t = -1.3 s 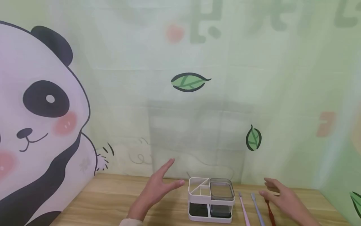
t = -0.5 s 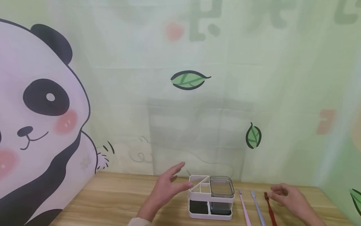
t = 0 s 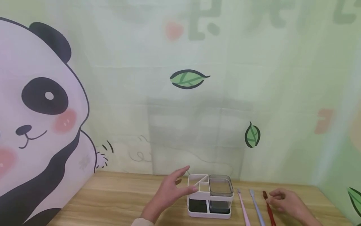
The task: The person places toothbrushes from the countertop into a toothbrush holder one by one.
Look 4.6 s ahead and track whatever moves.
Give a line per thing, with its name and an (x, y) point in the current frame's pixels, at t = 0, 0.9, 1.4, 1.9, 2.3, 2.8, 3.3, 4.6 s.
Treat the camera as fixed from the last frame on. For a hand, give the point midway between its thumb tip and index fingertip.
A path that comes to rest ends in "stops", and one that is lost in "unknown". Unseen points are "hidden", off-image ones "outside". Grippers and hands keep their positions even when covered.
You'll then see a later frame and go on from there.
red toothbrush: (270, 211) (271, 213) (272, 208) (274, 204) (275, 200) (273, 192) (269, 179) (238, 161)

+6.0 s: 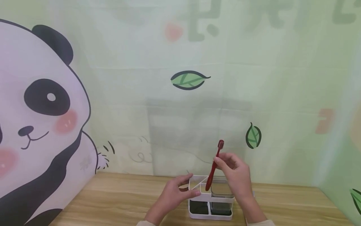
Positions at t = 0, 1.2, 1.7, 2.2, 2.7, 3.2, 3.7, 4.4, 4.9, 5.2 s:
red toothbrush: (214, 165) (205, 176) (204, 180) (203, 183) stops
right hand: (211, 153) (201, 164) (199, 167) (198, 170) (198, 171) (198, 172) (198, 171) (210, 164) (221, 160) (226, 161)

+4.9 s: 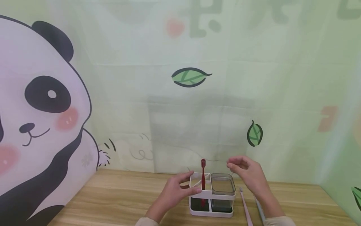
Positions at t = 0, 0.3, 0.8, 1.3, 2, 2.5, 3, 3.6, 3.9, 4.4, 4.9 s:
right hand: (222, 158) (227, 159) (233, 161) (238, 164) (243, 168) (244, 174) (246, 177) (250, 185) (250, 189) (249, 192) (249, 194)

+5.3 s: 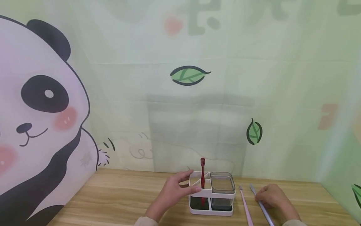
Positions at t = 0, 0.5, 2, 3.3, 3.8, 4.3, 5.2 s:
light blue toothbrush: (262, 205) (262, 200) (251, 172) (232, 160) (222, 161) (214, 166) (210, 176)
right hand: (249, 192) (249, 183) (243, 155) (229, 147) (220, 149) (212, 153) (205, 163)

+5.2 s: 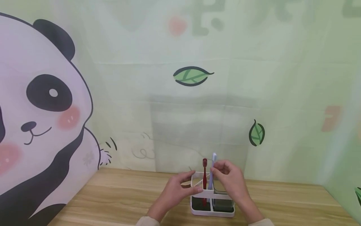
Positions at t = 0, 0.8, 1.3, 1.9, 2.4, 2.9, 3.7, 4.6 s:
right hand: (207, 163) (207, 168) (207, 168) (208, 168) (212, 166) (217, 164) (228, 164) (237, 171)

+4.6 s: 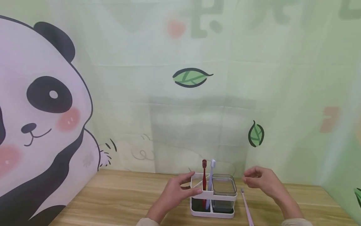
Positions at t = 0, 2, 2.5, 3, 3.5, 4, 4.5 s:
pink toothbrush: (247, 208) (247, 208) (247, 208) (251, 202) (253, 194) (250, 179) (245, 171)
right hand: (237, 172) (236, 191) (236, 194) (238, 184) (240, 171) (241, 160) (238, 152)

